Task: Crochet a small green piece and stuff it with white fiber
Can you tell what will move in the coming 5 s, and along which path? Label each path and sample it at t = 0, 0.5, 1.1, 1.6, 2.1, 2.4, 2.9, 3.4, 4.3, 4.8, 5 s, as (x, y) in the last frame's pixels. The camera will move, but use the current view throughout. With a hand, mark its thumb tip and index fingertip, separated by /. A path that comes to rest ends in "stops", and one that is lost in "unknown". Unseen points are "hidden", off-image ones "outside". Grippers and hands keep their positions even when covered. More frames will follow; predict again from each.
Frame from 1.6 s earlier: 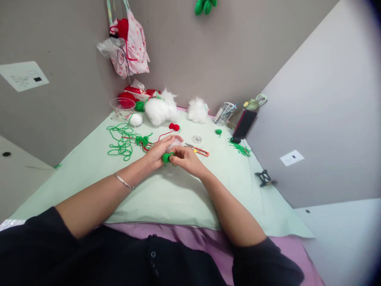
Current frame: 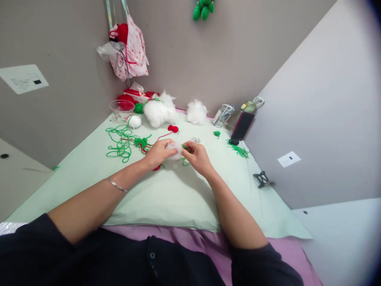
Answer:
small green crochet piece: (185, 148) (183, 148) (178, 148) (178, 147) (176, 148) (174, 148) (178, 148) (177, 145) (175, 147) hidden hidden
small tuft of white fiber: (174, 150) (172, 147) (170, 148) (169, 151) (173, 150) (168, 147) (171, 147) (171, 149) (169, 157) (180, 150) (178, 151)
left hand: (177, 151)/(176, 150) (174, 149)/(174, 144) (173, 150)/(170, 146) (176, 151)/(171, 147) (181, 149)/(179, 145) (172, 148)/(169, 143) (176, 151)/(173, 146) (173, 152)/(173, 144) (176, 150)/(171, 144) (181, 146)/(182, 145) (183, 151)/(180, 145)
right hand: (183, 152)/(182, 152) (180, 151)/(181, 151) (177, 151)/(177, 152) (177, 151)/(179, 151) (181, 148)/(182, 151) (173, 152)/(174, 155) (185, 143)/(188, 151) (176, 151)/(178, 159) (177, 156)/(181, 158) (188, 146)/(190, 150) (185, 148)/(187, 151)

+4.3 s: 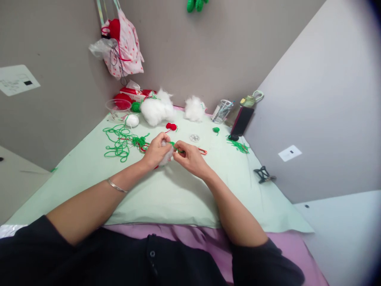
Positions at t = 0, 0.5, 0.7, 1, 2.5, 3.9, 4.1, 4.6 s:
small tuft of white fiber: (167, 155) (178, 148) (176, 149) (173, 149) (173, 141) (171, 150) (175, 151) (169, 154)
left hand: (174, 148)/(169, 142) (179, 144)/(180, 143) (181, 149)/(178, 143) (178, 149)/(173, 144) (179, 147)/(175, 142) (177, 148)/(170, 142) (176, 143)/(173, 143) (174, 146)/(167, 142)
right hand: (175, 154)/(179, 156) (186, 144)/(189, 147) (183, 145)/(185, 149) (179, 148)/(181, 152) (179, 148)/(181, 152) (176, 147)/(179, 151) (181, 147)/(183, 150) (175, 151)/(175, 154)

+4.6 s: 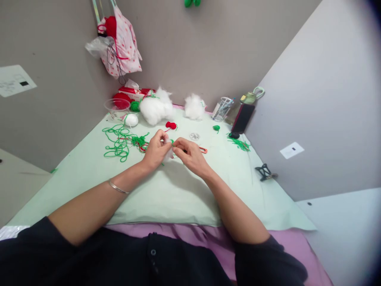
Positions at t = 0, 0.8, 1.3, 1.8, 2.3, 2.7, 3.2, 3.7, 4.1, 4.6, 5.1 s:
small tuft of white fiber: (169, 153) (173, 152) (168, 155) (171, 153) (171, 153) (171, 155) (177, 149) (170, 151) (176, 150) (171, 152) (172, 152)
left hand: (173, 145)/(167, 141) (180, 143)/(172, 140) (175, 142)/(167, 142) (175, 142)/(171, 139) (178, 144)/(172, 142) (177, 145)/(172, 142) (180, 144)/(176, 141) (174, 144)/(167, 139) (180, 144)/(173, 141) (174, 144)/(168, 141) (178, 143)/(170, 141)
right hand: (174, 150)/(175, 153) (180, 145)/(184, 149) (173, 147)/(176, 151) (177, 146)/(179, 149) (179, 145)/(179, 149) (175, 145)/(180, 150) (180, 141)/(183, 147) (175, 150)/(175, 151) (180, 146)/(184, 148) (176, 149)/(178, 150) (177, 147)/(179, 150)

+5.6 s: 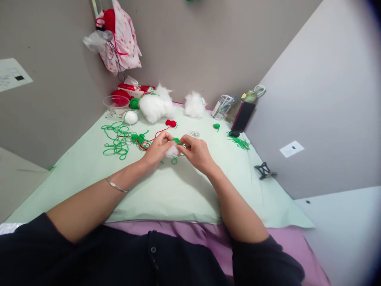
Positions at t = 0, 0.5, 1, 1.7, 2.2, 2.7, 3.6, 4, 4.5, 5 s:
right hand: (177, 146)/(182, 149) (176, 145)/(178, 152) (181, 140)/(185, 142) (179, 144)/(182, 145) (174, 149)/(180, 152) (180, 141)/(180, 145) (178, 142)/(181, 149) (173, 147)/(173, 151) (180, 142)/(182, 138) (181, 143)/(184, 148)

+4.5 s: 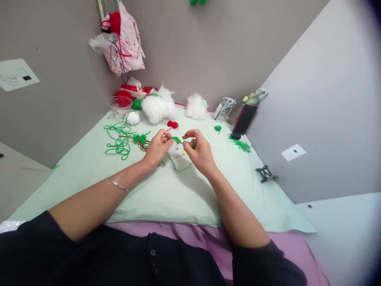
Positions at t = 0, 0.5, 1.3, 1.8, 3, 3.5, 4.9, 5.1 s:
left hand: (177, 140)/(171, 139) (184, 144)/(177, 142) (184, 142)/(177, 142) (177, 144)/(171, 140) (181, 144)/(175, 139) (177, 144)/(175, 141) (180, 143)/(175, 140) (182, 139)/(176, 143)
right hand: (183, 144)/(184, 140) (183, 144)/(186, 149) (183, 144)/(187, 148) (175, 147)/(178, 153) (181, 143)/(184, 149) (177, 148)/(180, 151) (177, 146)/(184, 151) (181, 145)/(187, 151)

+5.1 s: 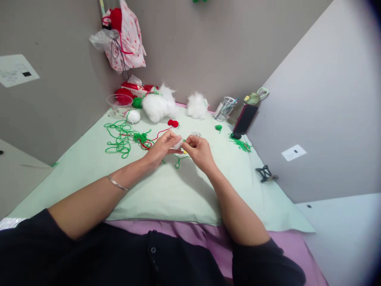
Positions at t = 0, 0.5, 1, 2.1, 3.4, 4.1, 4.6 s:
small green crochet piece: (183, 141) (176, 142) (181, 138) (177, 138) (177, 141) (174, 140) (177, 140)
left hand: (183, 138)/(176, 142) (176, 146)/(170, 141) (182, 139)/(177, 140) (182, 143)/(180, 136) (179, 141)/(172, 141) (174, 143)/(169, 137) (179, 142)/(173, 138)
right hand: (181, 144)/(188, 150) (176, 148)/(181, 154) (182, 140)/(186, 146) (182, 141)/(183, 148) (176, 146)/(180, 149) (173, 149)/(174, 154) (183, 138)/(186, 138)

